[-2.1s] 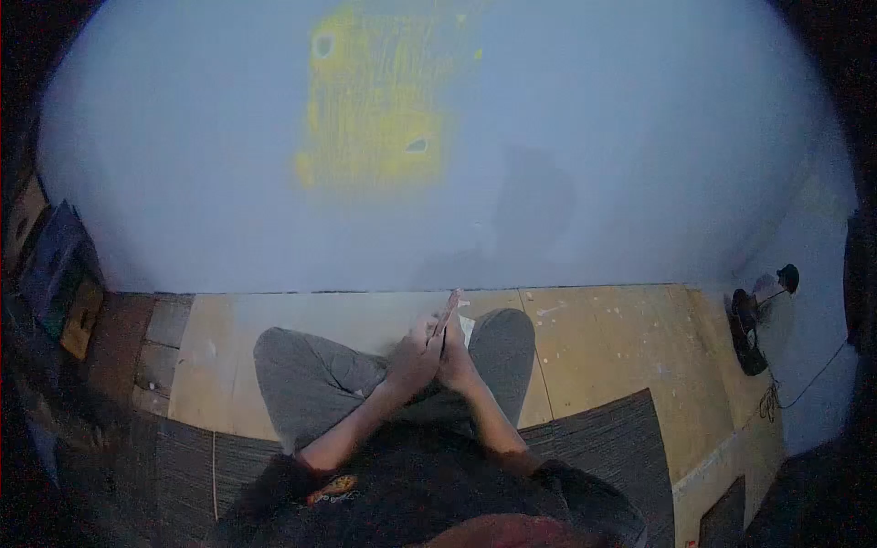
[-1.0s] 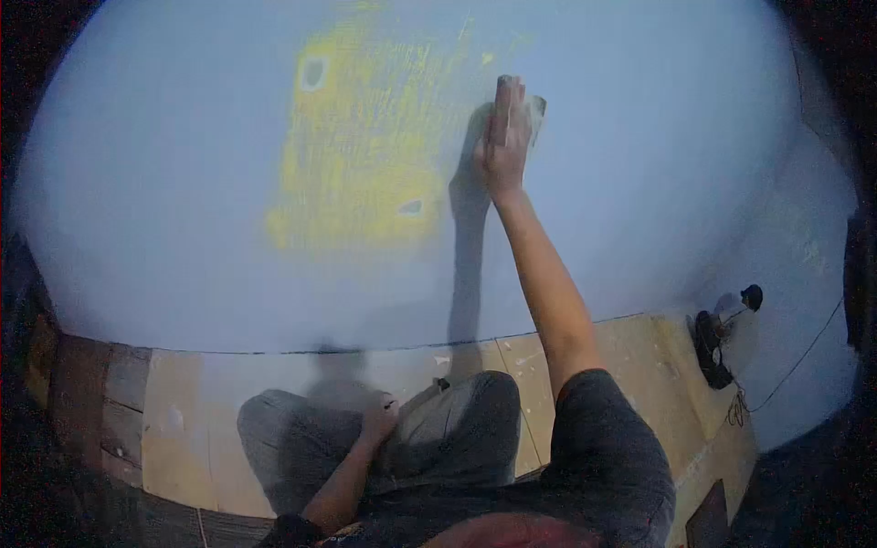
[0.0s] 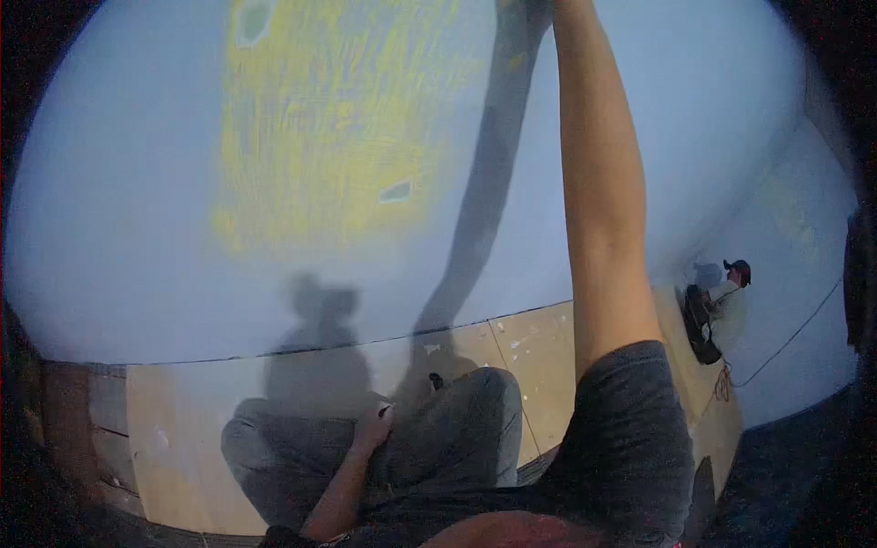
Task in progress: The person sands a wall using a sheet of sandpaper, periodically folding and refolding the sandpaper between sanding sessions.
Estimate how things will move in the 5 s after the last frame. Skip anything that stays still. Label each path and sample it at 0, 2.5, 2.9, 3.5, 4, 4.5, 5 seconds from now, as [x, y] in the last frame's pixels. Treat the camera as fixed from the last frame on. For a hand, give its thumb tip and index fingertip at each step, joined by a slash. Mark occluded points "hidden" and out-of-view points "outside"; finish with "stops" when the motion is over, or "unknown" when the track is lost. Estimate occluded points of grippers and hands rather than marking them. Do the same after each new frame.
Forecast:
folded sheet of sandpaper: hidden hidden [420, 254] [506, 28] [423, 115] [421, 190] outside

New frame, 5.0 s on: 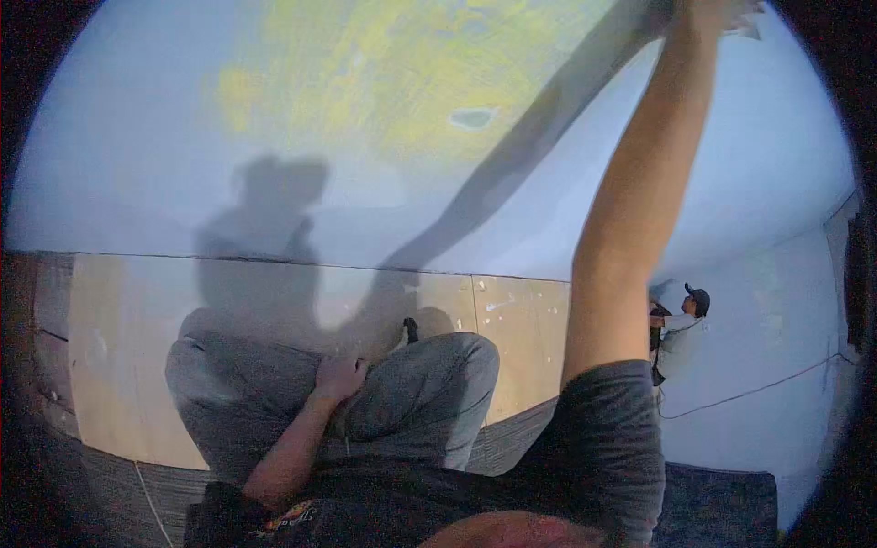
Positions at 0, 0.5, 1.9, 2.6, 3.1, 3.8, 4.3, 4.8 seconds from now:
folded sheet of sandpaper: [726, 11] [416, 224] [341, 316] [407, 298] [424, 313] [415, 316] [453, 313] [473, 338]
left hand: [363, 363]/[357, 356] [366, 357]/[362, 346] [321, 335]/[322, 300] [371, 337]/[378, 324] [389, 328]/[399, 300] [370, 309]/[342, 255] [409, 340]/[377, 288] [443, 403]/[425, 361]

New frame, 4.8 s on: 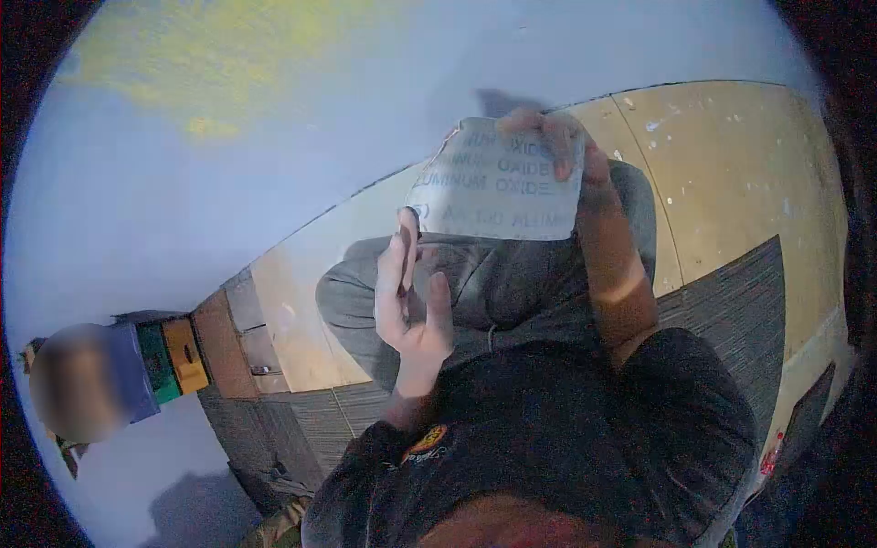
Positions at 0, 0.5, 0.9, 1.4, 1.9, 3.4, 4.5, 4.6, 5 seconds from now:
folded sheet of sandpaper: [496, 179] [459, 179] [472, 238] [454, 221] [166, 140] hidden hidden hidden hidden
left hand: [440, 275]/[384, 231] [421, 242]/[356, 201] [456, 265]/[440, 185] [501, 245]/[464, 179] [193, 117]/[144, 77] unknown
right hand: [589, 161]/[566, 176] [490, 185]/[503, 178] [484, 231]/[471, 220] [474, 213]/[456, 203] [464, 176]/[457, 153] [458, 229]/[455, 207] unknown

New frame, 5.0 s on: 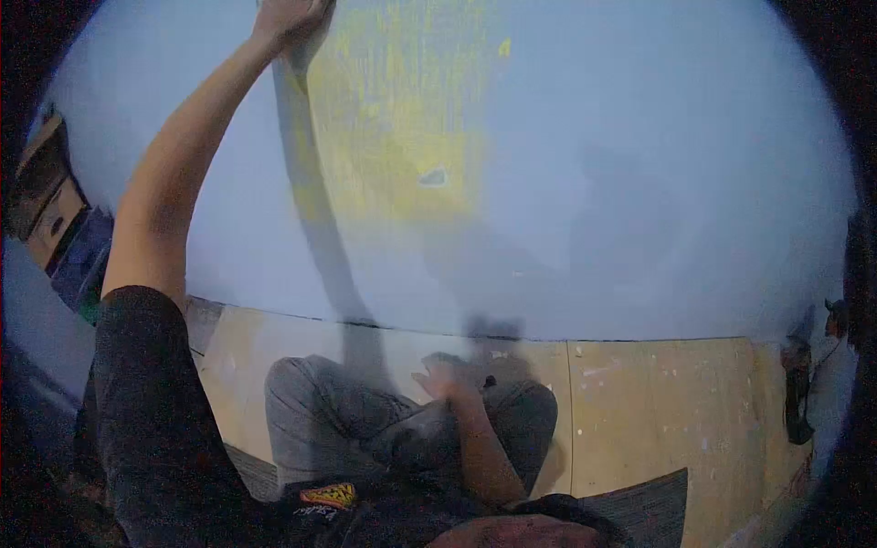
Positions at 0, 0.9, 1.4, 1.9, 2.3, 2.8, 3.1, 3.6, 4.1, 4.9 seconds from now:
folded sheet of sandpaper: [308, 11] [292, 16] [325, 162] [352, 282] [370, 344] [405, 361] [403, 365] [409, 368] [400, 362] [291, 197]
left hand: outside [323, 6]/outside [323, 177]/[351, 150] unknown

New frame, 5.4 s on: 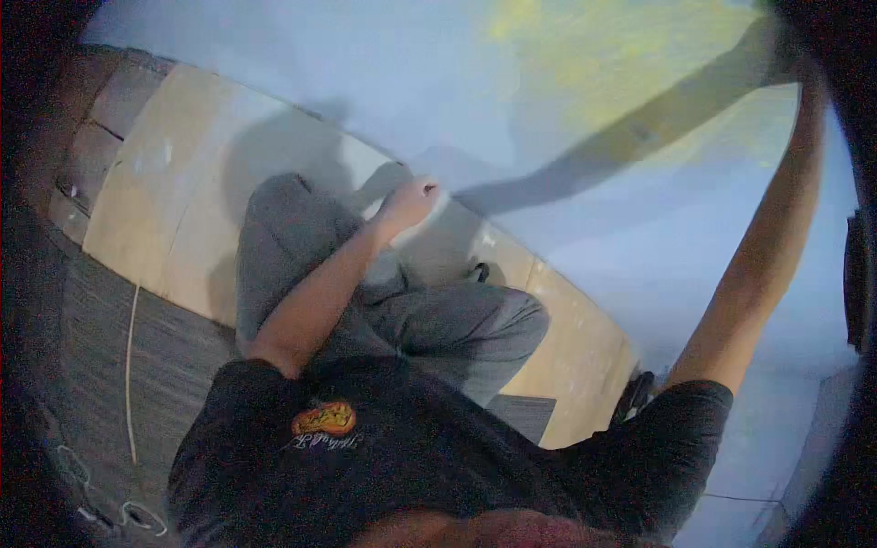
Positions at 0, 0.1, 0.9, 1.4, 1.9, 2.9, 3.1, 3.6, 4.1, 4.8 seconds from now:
folded sheet of sandpaper: [620, 21] [636, 18] [725, 16] hidden [480, 89] outside hidden [540, 53] outside hidden
left hand: [436, 188]/[432, 186] [436, 199]/[430, 196] [435, 233]/[424, 229] [439, 233]/[429, 231] [437, 232]/[425, 226] [429, 229]/[416, 216] [435, 227]/[426, 212] [432, 232]/[415, 220] [436, 239]/[421, 222] [429, 218]/[413, 200]

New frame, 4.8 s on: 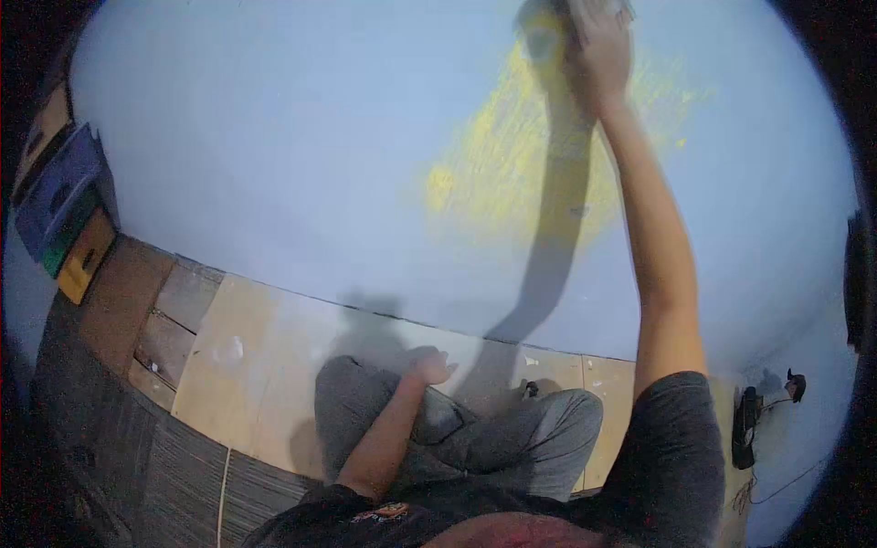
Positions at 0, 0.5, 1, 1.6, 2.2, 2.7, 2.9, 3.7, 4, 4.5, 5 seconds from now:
folded sheet of sandpaper: [600, 14] [509, 122] [455, 191] [532, 62] [594, 18] [435, 238] [516, 54] [464, 344] [474, 376] [490, 275] [561, 119]
left hand: [456, 366]/[441, 356] [431, 335]/[421, 325] [411, 317]/[409, 312] [421, 315]/[416, 313] [424, 319]/[418, 318] [415, 315]/[410, 314] [416, 319]/[410, 319] [442, 352]/[427, 346] [469, 375]/[459, 364] [501, 284]/[513, 255] [576, 151]/[591, 118]
right hand: [573, 25]/outside [527, 133]/[493, 107] [474, 200]/[448, 174] [518, 88]/[506, 47] [556, 10]/outside [451, 236]/[424, 218] [525, 75]/[497, 43] [464, 357]/[461, 340] [478, 381]/[468, 360] [475, 366]/[476, 367] [477, 370]/[473, 363]

